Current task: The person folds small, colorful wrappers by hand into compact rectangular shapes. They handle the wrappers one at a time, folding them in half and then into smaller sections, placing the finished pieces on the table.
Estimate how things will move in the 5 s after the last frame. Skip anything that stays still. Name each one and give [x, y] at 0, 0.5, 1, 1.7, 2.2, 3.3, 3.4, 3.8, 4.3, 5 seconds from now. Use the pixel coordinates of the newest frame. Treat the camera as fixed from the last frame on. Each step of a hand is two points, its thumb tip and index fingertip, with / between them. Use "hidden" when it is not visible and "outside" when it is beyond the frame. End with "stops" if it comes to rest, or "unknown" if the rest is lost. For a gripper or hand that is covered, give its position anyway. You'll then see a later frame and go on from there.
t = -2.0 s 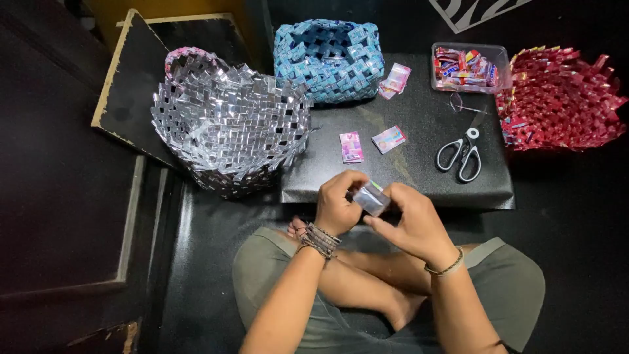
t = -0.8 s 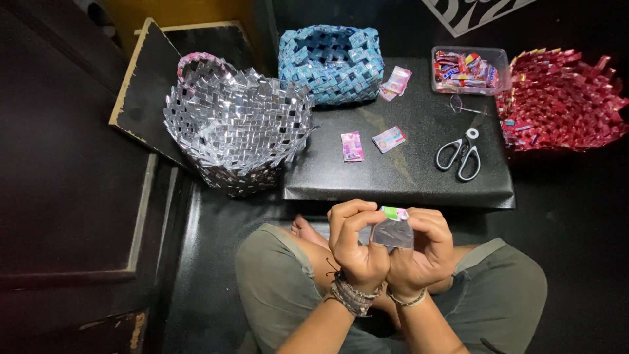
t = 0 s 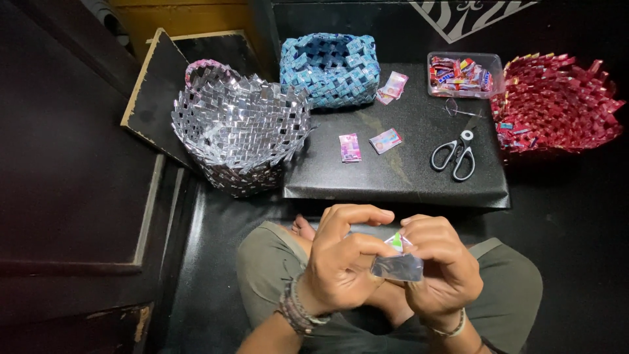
silver foil wrapper: [397, 261] [397, 272] [386, 253] [379, 229] [385, 218] [387, 219] [391, 217] [388, 218] [385, 214] [386, 222]
left hand: [392, 259]/[391, 252] [386, 277]/[381, 267] [386, 269]/[365, 247] [379, 232]/[376, 223] [380, 216]/[381, 213] [389, 221]/[388, 214] [386, 218]/[386, 219] [378, 217]/[381, 219] [375, 226]/[367, 199] [388, 223]/[383, 218]
right hand: [408, 264]/[409, 255] [392, 275]/[415, 274] [409, 260]/[410, 262] [392, 234]/[400, 243] [391, 220]/[393, 206] [411, 214]/[407, 220] [408, 216]/[405, 220] [402, 214]/[401, 222] [404, 222]/[404, 213] [388, 225]/[388, 214]

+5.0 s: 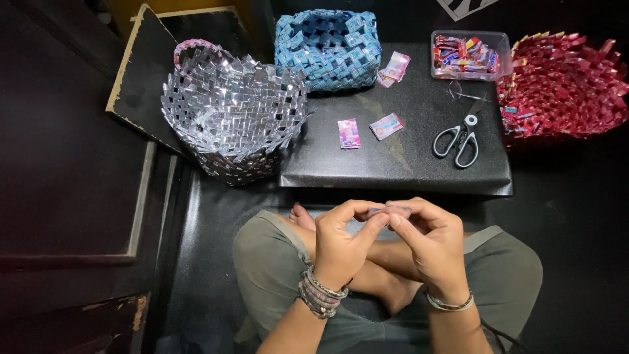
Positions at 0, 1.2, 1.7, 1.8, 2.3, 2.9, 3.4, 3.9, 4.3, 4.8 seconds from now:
silver foil wrapper: [387, 211] [391, 224] [394, 221] [394, 221] [396, 217] [393, 212] [395, 210] [394, 210] [392, 209] [389, 213]
left hand: [389, 213]/[384, 207] [383, 216]/[372, 223] [391, 219]/[389, 235] [391, 220]/[384, 235] [391, 219]/[390, 227] [382, 201]/[383, 225] [389, 210]/[393, 202] [390, 206]/[396, 201] [388, 205]/[391, 201] [383, 196]/[387, 226]
right hand: [389, 214]/[389, 203] [411, 225]/[399, 230] [413, 226]/[398, 230] [410, 222]/[399, 230] [397, 213]/[391, 218] [398, 207]/[397, 213] [403, 204]/[403, 214] [402, 203]/[396, 206] stops

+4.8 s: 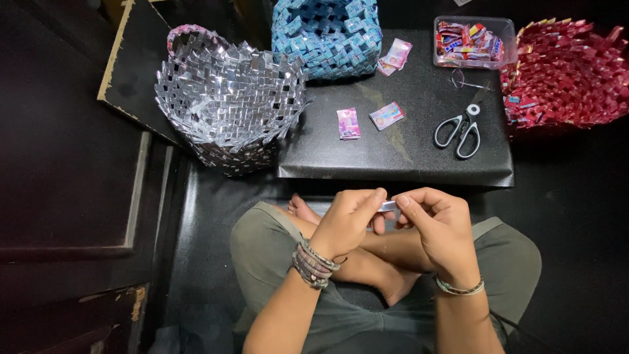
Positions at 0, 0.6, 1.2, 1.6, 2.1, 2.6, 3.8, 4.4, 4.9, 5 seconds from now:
silver foil wrapper: [388, 206] [392, 205] [389, 204] [387, 197] [389, 199] [383, 198] [355, 195] [357, 193] [369, 202] [372, 203]
left hand: [382, 189]/[387, 220] [386, 195]/[379, 223] [377, 187]/[380, 220] [395, 192]/[396, 205] [371, 182]/[391, 210] [364, 182]/[382, 197] [354, 194]/[359, 207] [354, 194]/[360, 210] [365, 197]/[367, 208] [364, 197]/[369, 207]
right hand: [397, 197]/[393, 202] [397, 197]/[393, 201] [398, 198]/[397, 207] [401, 195]/[397, 206] [404, 193]/[397, 206] [392, 201]/[392, 186] [374, 209]/[362, 194] [366, 211]/[364, 200] [375, 200]/[379, 213] [376, 199]/[380, 213]

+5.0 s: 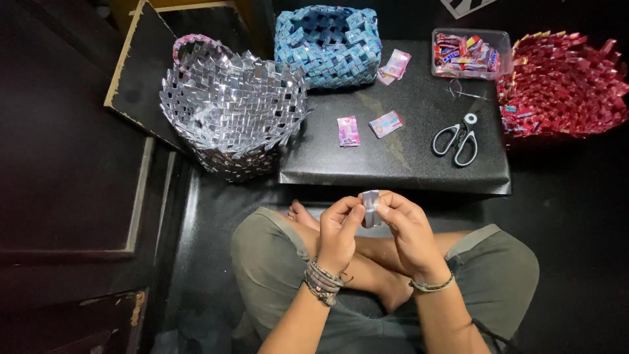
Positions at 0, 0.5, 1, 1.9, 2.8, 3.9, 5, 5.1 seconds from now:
silver foil wrapper: [371, 208] [375, 208] [373, 209] [383, 230] [412, 235] [435, 242] [403, 266] [403, 265]
left hand: [363, 202]/[368, 212] [369, 206]/[376, 209] [364, 208]/[370, 205] [365, 237]/[358, 224] [393, 244]/[401, 233] [431, 237]/[438, 235] [393, 268]/[385, 263] [386, 269]/[383, 260]
right hand: [374, 204]/[379, 218] [379, 207]/[380, 219] [379, 209]/[381, 223] [386, 234]/[387, 225] [426, 233]/[428, 232] [443, 237]/[448, 236] [414, 277]/[427, 279] [415, 280]/[423, 278]

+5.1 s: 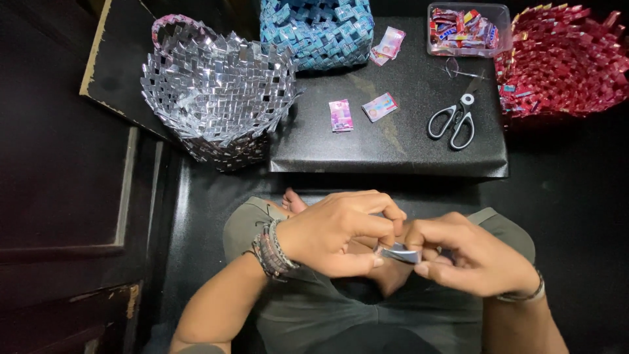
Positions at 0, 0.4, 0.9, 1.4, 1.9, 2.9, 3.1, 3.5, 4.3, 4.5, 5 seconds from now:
silver foil wrapper: [399, 254] [390, 225] [388, 216] [392, 200] [387, 190] [384, 198] [384, 196] [375, 188] [386, 204] [385, 201] [379, 201]
left hand: [381, 259]/[378, 250] [375, 235]/[372, 226] [383, 229]/[369, 224] [385, 202]/[383, 204] [368, 188]/[368, 192] [383, 201]/[383, 203] [375, 197]/[376, 200] [367, 194]/[369, 182] [381, 202]/[378, 198] [377, 201]/[376, 199] [376, 200]/[372, 186]
right hand: [412, 269]/[420, 267] [409, 233]/[414, 236] [396, 222]/[396, 208] [399, 205]/[401, 205] [420, 184]/[407, 177] [389, 203]/[388, 197] [396, 200]/[392, 198] [386, 204]/[382, 181] [395, 207]/[393, 191] [396, 206]/[396, 200] [400, 198]/[402, 193]

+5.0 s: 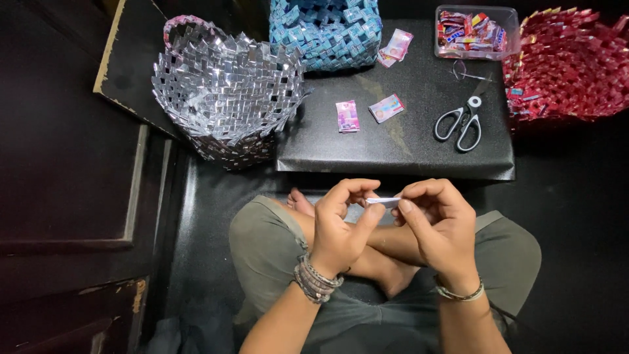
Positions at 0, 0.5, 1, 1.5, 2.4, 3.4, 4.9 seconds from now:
silver foil wrapper: [384, 202] [387, 199] [381, 198] [376, 203] [377, 214] [391, 209] [394, 210]
left hand: [382, 201]/[377, 187] [382, 197]/[386, 196] [350, 186]/[368, 178] [377, 205]/[399, 195] [361, 199]/[380, 210] [371, 209]/[370, 216] [380, 225]/[374, 217]
right hand: [405, 200]/[407, 195] [395, 196]/[392, 201] [400, 197]/[395, 189] [390, 214]/[389, 207] [385, 218]/[386, 229] [385, 204]/[382, 209] [400, 220]/[405, 210]

